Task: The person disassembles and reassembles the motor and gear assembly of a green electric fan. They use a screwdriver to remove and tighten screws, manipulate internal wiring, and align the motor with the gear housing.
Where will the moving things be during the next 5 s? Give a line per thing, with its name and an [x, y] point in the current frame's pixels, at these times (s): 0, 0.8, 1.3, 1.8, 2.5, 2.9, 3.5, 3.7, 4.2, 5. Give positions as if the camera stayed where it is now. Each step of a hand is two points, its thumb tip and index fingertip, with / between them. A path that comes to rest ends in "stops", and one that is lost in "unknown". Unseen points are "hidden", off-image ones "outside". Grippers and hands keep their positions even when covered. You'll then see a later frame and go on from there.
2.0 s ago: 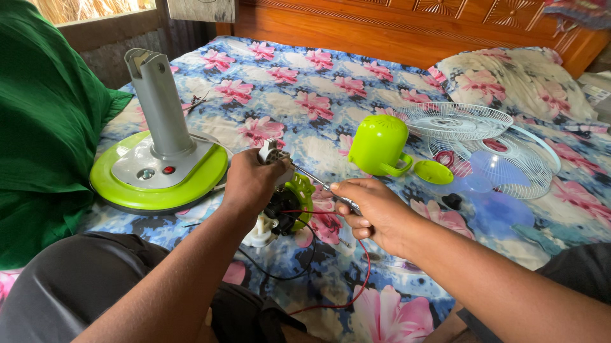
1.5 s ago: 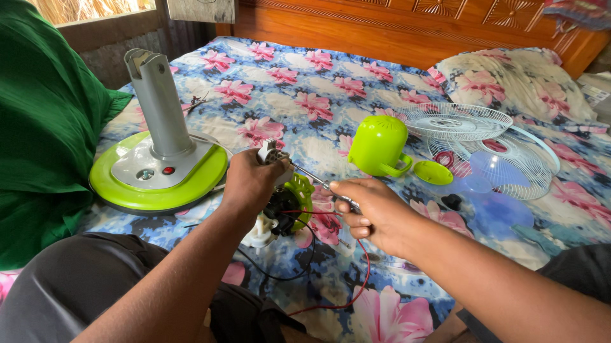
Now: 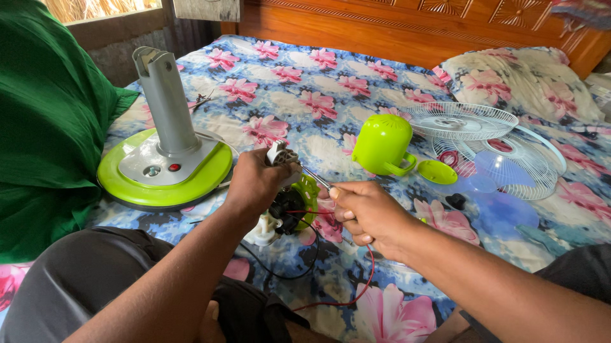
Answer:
fan motor and gear assembly: [285, 203] [290, 202] [289, 202] [293, 202] [306, 210] [320, 191] [331, 144] [314, 144] [303, 142] [305, 137]
small silver tester screwdriver: [326, 185] [330, 185] [333, 189] [333, 183] [368, 217] [388, 236] stops
left hand: [294, 166]/[292, 168] [299, 168]/[291, 173] [300, 168]/[294, 171] [305, 167]/[296, 169] [326, 185]/[315, 148] [273, 139]/[258, 122] [309, 146]/[314, 174] [282, 140]/[303, 152] [267, 136]/[293, 146] [271, 139]/[305, 147]
right hand: [335, 193]/[327, 201] [330, 199]/[321, 199] [335, 182]/[326, 190] [335, 189]/[334, 201] [323, 209]/[329, 171] [353, 168]/[356, 157] [382, 159]/[376, 161] [356, 167]/[357, 157] [344, 173]/[343, 165] [352, 166]/[363, 154]

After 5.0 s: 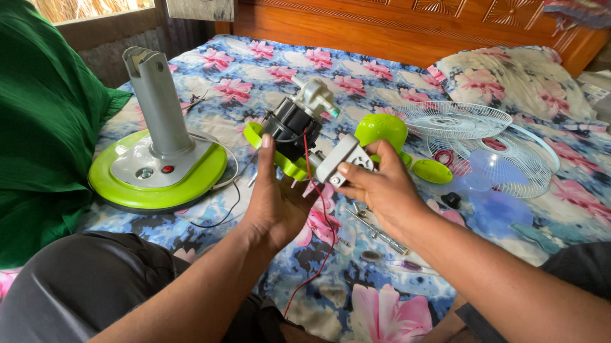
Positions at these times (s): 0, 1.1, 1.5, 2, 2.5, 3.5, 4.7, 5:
fan motor and gear assembly: [298, 136] [296, 183] [293, 193] [291, 200] stops
small silver tester screwdriver: [381, 235] [381, 235] [381, 235] [384, 235] [334, 178] [337, 179] [334, 173] [335, 187]
left hand: [263, 138]/[298, 147] [319, 203]/[322, 217] [319, 187]/[317, 167] [306, 171]/[291, 162] [301, 170]/[286, 167] [298, 170]/[288, 170] stops
right hand: [345, 165]/[356, 152] [333, 178]/[330, 156] [342, 179]/[337, 156] [380, 238]/[385, 232] [349, 190]/[352, 185] [344, 194]/[349, 177] [338, 180]/[342, 180] [345, 184]/[344, 191]

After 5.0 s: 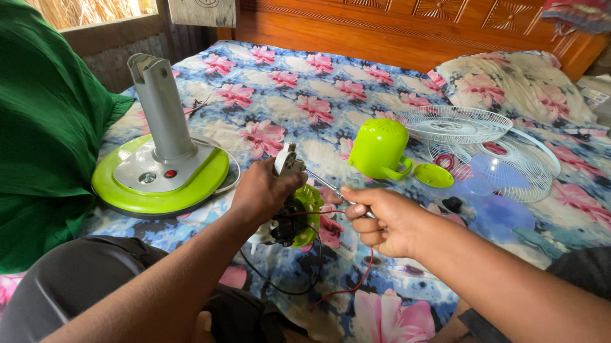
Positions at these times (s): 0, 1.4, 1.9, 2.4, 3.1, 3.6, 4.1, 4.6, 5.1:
fan motor and gear assembly: [291, 210] [299, 215] [314, 220] [335, 198] [323, 173] [280, 176] [290, 171] [296, 170] [306, 153]
small silver tester screwdriver: [339, 194] [380, 238] [393, 257] stops
left hand: [304, 178]/[289, 180] [314, 187]/[290, 158] [304, 172]/[307, 155] [315, 161]/[321, 175] [298, 176]/[317, 197] [245, 159]/[280, 161] [257, 156]/[288, 158] [254, 153]/[287, 156] [278, 133]/[302, 143]
right hand: [349, 191]/[347, 198] [371, 233]/[375, 220] [323, 227]/[319, 182] [347, 172]/[351, 177] [367, 182]/[366, 177] [317, 220]/[313, 220] [326, 223]/[320, 216] [325, 225]/[315, 219] [316, 204]/[318, 200]

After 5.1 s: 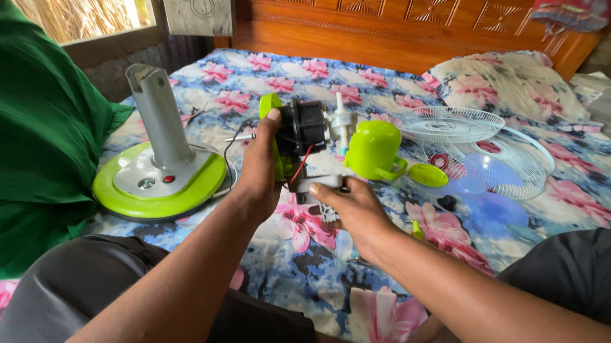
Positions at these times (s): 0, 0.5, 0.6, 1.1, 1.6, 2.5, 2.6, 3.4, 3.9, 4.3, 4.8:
fan motor and gear assembly: [304, 136] [304, 130] [300, 129] [288, 142] [305, 157] [307, 162] [307, 161] [312, 158] [314, 155] [311, 157] [309, 168]
left hand: [273, 115]/[299, 126] [262, 98]/[302, 107] [253, 97]/[298, 103] [230, 119]/[287, 119] [254, 131]/[313, 140] [258, 136]/[316, 147] [258, 134]/[314, 145] [267, 129]/[317, 146] [270, 126]/[323, 141] [268, 131]/[319, 146] [272, 142]/[322, 153]
right hand: [314, 189]/[316, 186] [346, 171]/[334, 181] [364, 151]/[354, 153] [355, 167]/[345, 173] [349, 144]/[343, 140] [346, 150]/[347, 150] [348, 146]/[348, 149] [355, 139]/[343, 151] [363, 141]/[348, 148] [360, 144]/[344, 158] [315, 181]/[318, 169]

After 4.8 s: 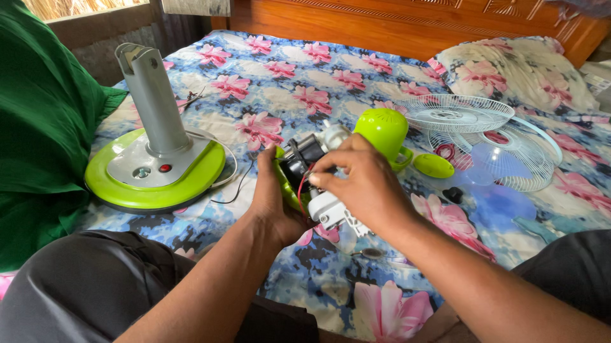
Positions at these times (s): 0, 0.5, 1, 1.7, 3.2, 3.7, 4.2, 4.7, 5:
fan motor and gear assembly: [307, 170] [308, 168] [312, 174] [311, 175] [313, 200] [305, 212] [304, 214] [296, 216] [288, 209]
left hand: [269, 143]/[320, 155] [259, 143]/[319, 152] [266, 149]/[321, 162] [266, 157]/[323, 164] [275, 194]/[328, 212] [307, 165]/[294, 149] [312, 175]/[306, 165] [295, 167]/[297, 164] [284, 163]/[296, 158]
right hand: [313, 183]/[316, 170] [348, 153]/[346, 159] [345, 157]/[347, 156] [346, 156]/[347, 155] [336, 164]/[327, 151] [326, 175]/[323, 160] [396, 77]/[391, 65] unknown

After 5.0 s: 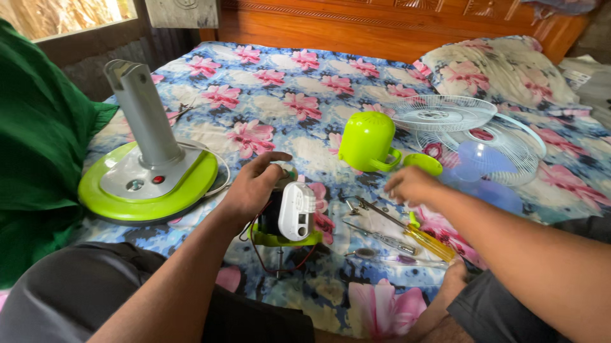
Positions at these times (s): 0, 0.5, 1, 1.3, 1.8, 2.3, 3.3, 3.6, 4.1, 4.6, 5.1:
fan motor and gear assembly: [285, 214] [288, 217] [296, 221] [299, 223] [300, 223] [299, 221] [291, 219] [296, 220] [299, 221] [304, 221] [305, 219]
left hand: [279, 169]/[291, 164] [290, 179]/[296, 168] [298, 186]/[304, 170] [305, 191]/[311, 174] [302, 183]/[310, 173] [302, 182]/[306, 173] [289, 179]/[292, 168] [294, 181]/[298, 170] [303, 184]/[304, 171] [308, 187]/[312, 182] [308, 184]/[304, 181]
right hand: [394, 192]/[387, 189] [378, 182]/[378, 181] [314, 178]/[311, 179] [314, 181]/[313, 180] [314, 180]/[311, 180] [317, 178]/[314, 177] [366, 238]/[367, 235] [333, 180]/[329, 177] [317, 183]/[313, 179] [319, 181]/[316, 181] [322, 182]/[319, 182]

